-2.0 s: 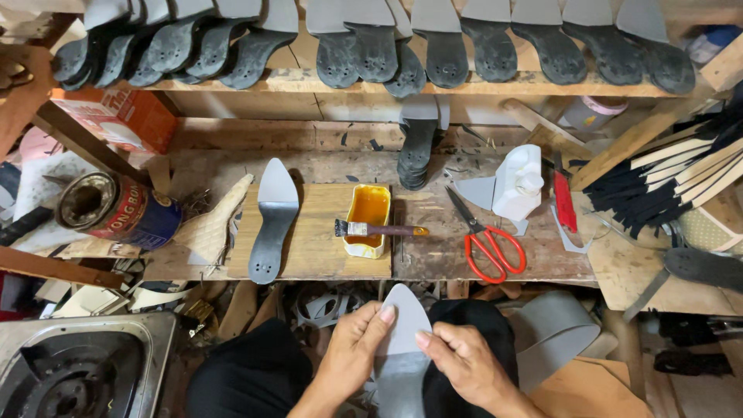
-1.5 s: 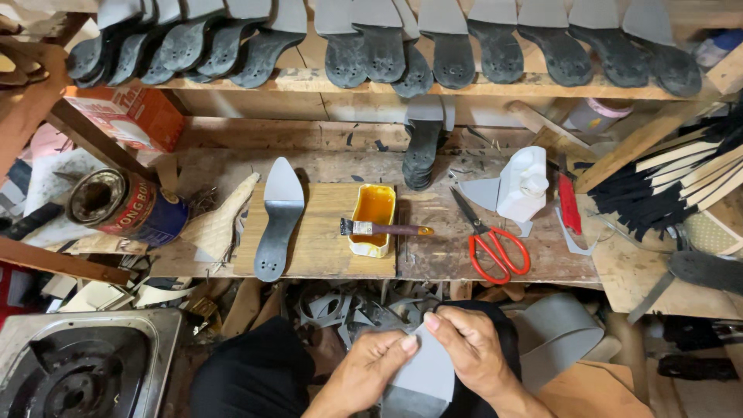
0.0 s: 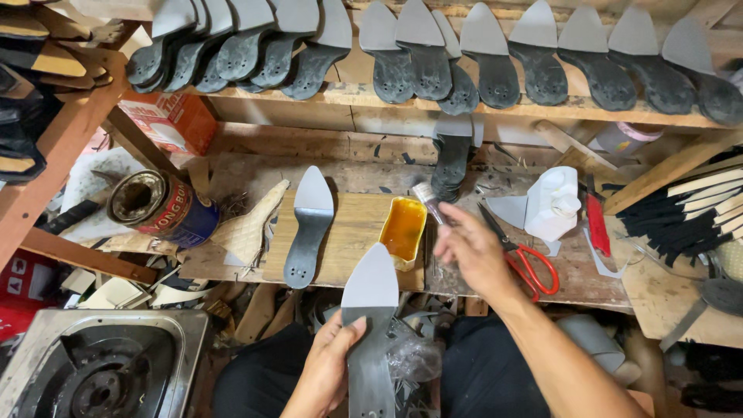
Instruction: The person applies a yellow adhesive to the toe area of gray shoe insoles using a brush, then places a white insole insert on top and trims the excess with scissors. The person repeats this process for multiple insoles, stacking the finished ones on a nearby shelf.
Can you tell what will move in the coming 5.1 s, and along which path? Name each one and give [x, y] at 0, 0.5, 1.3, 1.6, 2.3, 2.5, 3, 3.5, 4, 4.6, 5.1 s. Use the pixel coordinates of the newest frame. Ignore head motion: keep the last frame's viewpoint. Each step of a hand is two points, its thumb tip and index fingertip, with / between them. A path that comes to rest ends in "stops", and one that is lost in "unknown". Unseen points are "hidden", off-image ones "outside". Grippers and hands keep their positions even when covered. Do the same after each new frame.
black insole with gray toe: [370, 330] [372, 343] [370, 340] [342, 339] [342, 343] [345, 342] [342, 342] [338, 342] [339, 342] [338, 341] [357, 329]
glue brush with purple handle: [439, 212] [460, 248] [446, 276] [488, 272] [471, 229] [472, 231] [454, 224] [448, 217] [423, 219] [438, 228] [439, 290]
left hand: [361, 325]/[375, 310] [367, 336]/[382, 318] [389, 354]/[360, 307] [359, 340]/[337, 306] [363, 340]/[342, 306] [363, 341]/[344, 306] [357, 341]/[344, 309] [351, 341]/[341, 310] [350, 341]/[342, 309] [351, 337]/[343, 306] [370, 328]/[361, 297]
right hand: [443, 233]/[438, 214] [457, 285]/[454, 254] [447, 297]/[451, 274] [525, 258]/[497, 245] [480, 225]/[473, 220] [477, 230]/[472, 223] [444, 228]/[445, 222] [435, 218]/[438, 220] [411, 224]/[419, 220] [429, 233]/[435, 234] [423, 300]/[430, 290]

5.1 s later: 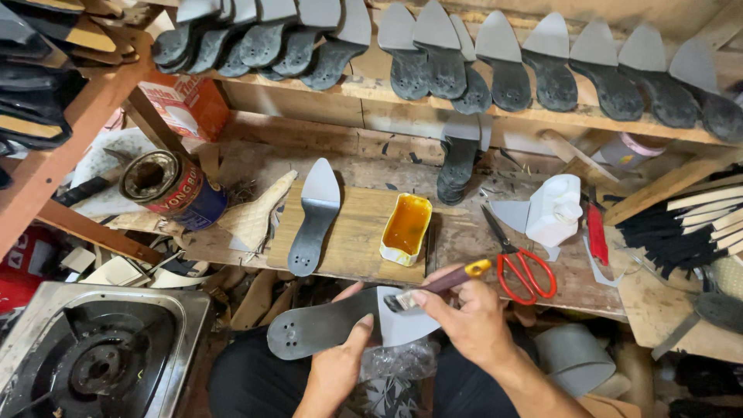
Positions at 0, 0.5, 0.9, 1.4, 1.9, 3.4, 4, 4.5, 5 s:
black insole with gray toe: [354, 319] [358, 318] [356, 318] [346, 318] [355, 318] [376, 312] [443, 250] outside hidden
glue brush with purple handle: [438, 286] [423, 306] [457, 315] [462, 311] [474, 329] [415, 367] [495, 317] outside outside
left hand: [367, 320]/[360, 289] [374, 316]/[367, 288] [372, 317]/[366, 288] [361, 313]/[355, 283] [369, 311]/[357, 280] [385, 292]/[348, 267] [378, 278]/[346, 244] [328, 246]/[312, 223] [328, 246]/[312, 222]
right hand: [421, 296]/[428, 286] [410, 319]/[418, 311] [434, 325]/[441, 315] [445, 319]/[451, 304] [445, 333]/[454, 324] [386, 377]/[407, 345] [454, 339]/[476, 302] outside unknown

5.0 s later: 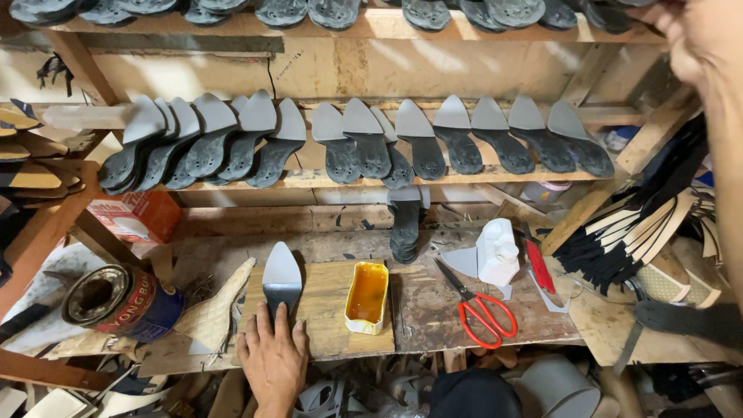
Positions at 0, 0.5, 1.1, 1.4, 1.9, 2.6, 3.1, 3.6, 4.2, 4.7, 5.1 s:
black insole with gray toe: [281, 296] [283, 296] [311, 386] [332, 384] [329, 392] [370, 408] [371, 408] [387, 408] [380, 406] [397, 414] [366, 386]
glue brush with purple handle: [676, 96] [636, 72] [437, 285] [400, 269] [390, 278] [399, 353] [410, 383] [418, 372] [446, 378] [462, 322] [454, 379]
left hand: [299, 325]/[279, 303] [295, 322]/[280, 301] [288, 396]/[319, 371] [333, 407]/[324, 374] outside/[329, 389] outside/[367, 383] outside/[368, 384] outside/[372, 390] outside/[376, 390] outside/[389, 393] [373, 416]/[352, 370]

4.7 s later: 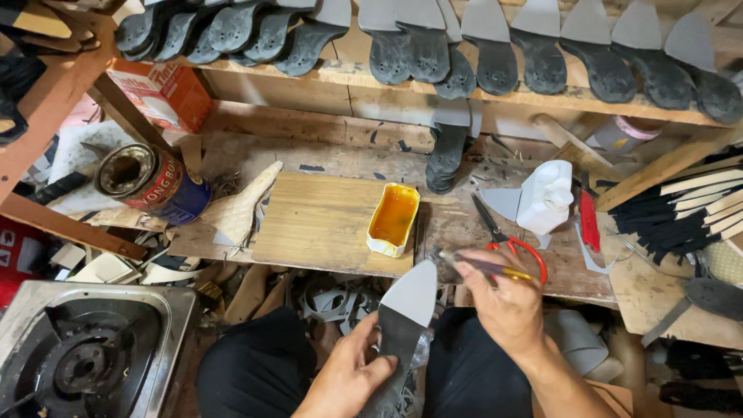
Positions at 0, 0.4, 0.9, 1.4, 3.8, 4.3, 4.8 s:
black insole with gray toe: [399, 337] [373, 306] [400, 263] outside hidden hidden hidden
glue brush with purple handle: [484, 266] [462, 317] [486, 301] outside hidden [429, 331] [443, 342]
stack of black and gray insoles: [448, 144] [448, 144] [448, 144] [448, 144] [443, 152] [322, 185] [310, 209]
left hand: [394, 363]/[395, 316] [376, 332]/[363, 289] [371, 289]/[369, 252] [319, 226]/[306, 209] [465, 138]/[453, 129] [319, 204]/[295, 159] [312, 235]/[282, 198]
right hand: [459, 271]/[463, 260] [449, 322]/[453, 306] [455, 328]/[470, 292] outside [431, 331]/[424, 322] [431, 343]/[421, 323] [440, 354]/[438, 337]

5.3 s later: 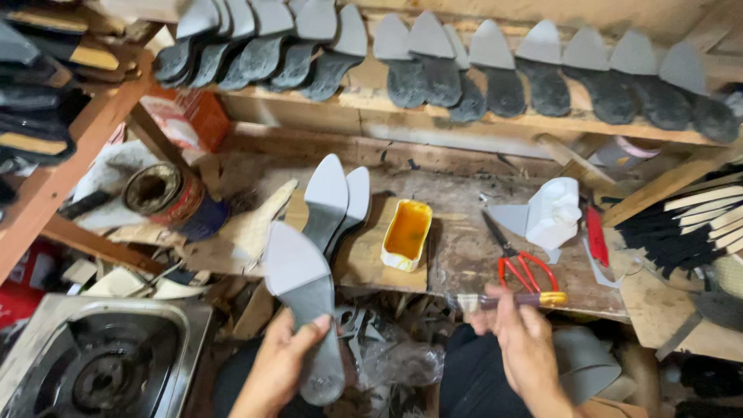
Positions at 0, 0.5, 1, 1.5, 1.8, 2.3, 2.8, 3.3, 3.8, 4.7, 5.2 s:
glue brush with purple handle: [506, 301] [431, 229] [415, 239] [459, 263] [430, 318] [451, 337] [457, 324] [481, 312] [455, 353] [477, 327] [474, 343]
black insole with gray toe: [309, 304] [354, 348] [360, 348] [377, 345] [394, 348] [392, 341] [409, 350] [412, 353] [406, 345] [420, 348] [403, 337]
left hand: [323, 319]/[324, 309] [355, 372]/[363, 332] [355, 370]/[366, 333] [377, 365]/[391, 337] [394, 369]/[405, 347] [392, 363]/[405, 340] [405, 378]/[417, 345] [409, 382]/[420, 345] [405, 377]/[414, 344] [411, 376]/[418, 342] [406, 359]/[414, 332]
right hand: [506, 304]/[489, 296] [418, 239]/[422, 233] [411, 243]/[417, 237] [445, 277]/[445, 270] [412, 330]/[415, 315] [442, 344]/[446, 332] [434, 316]/[443, 305] [458, 307]/[468, 293] [437, 350]/[445, 332] [449, 322]/[458, 310] [460, 348]/[463, 331]

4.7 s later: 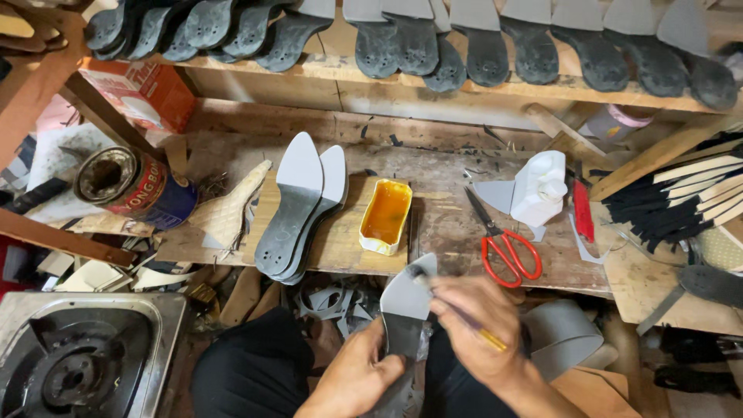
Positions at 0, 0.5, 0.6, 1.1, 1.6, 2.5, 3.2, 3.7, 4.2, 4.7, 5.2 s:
glue brush with purple handle: [459, 311] [456, 325] [477, 318] [453, 280] [448, 147] [405, 206] [434, 222] [404, 292] [418, 309] [437, 290] [447, 287]
black insole with gray toe: [402, 332] [385, 322] [380, 315] [380, 260] [420, 136] stops
black insole with gray toe: hidden hidden hidden hidden hidden [290, 198] [337, 312] [378, 322] [376, 318] [389, 323] [389, 321]
left hand: [395, 359]/[402, 324] [389, 342]/[398, 315] [387, 335]/[393, 310] [369, 296]/[375, 276] [327, 303]/[320, 277] [294, 226]/[282, 207] [344, 336]/[342, 313] [383, 350]/[378, 305] [380, 348]/[383, 307] [391, 354]/[390, 312] [387, 357]/[390, 315]
right hand: [431, 306]/[439, 295] [443, 330]/[445, 314] [458, 322]/[461, 305] [430, 306]/[443, 258] [427, 142]/[446, 103] [397, 216]/[398, 211] [422, 224]/[422, 236] [387, 305]/[390, 291] [409, 320]/[415, 307] [417, 288]/[425, 274] [422, 296]/[429, 288]

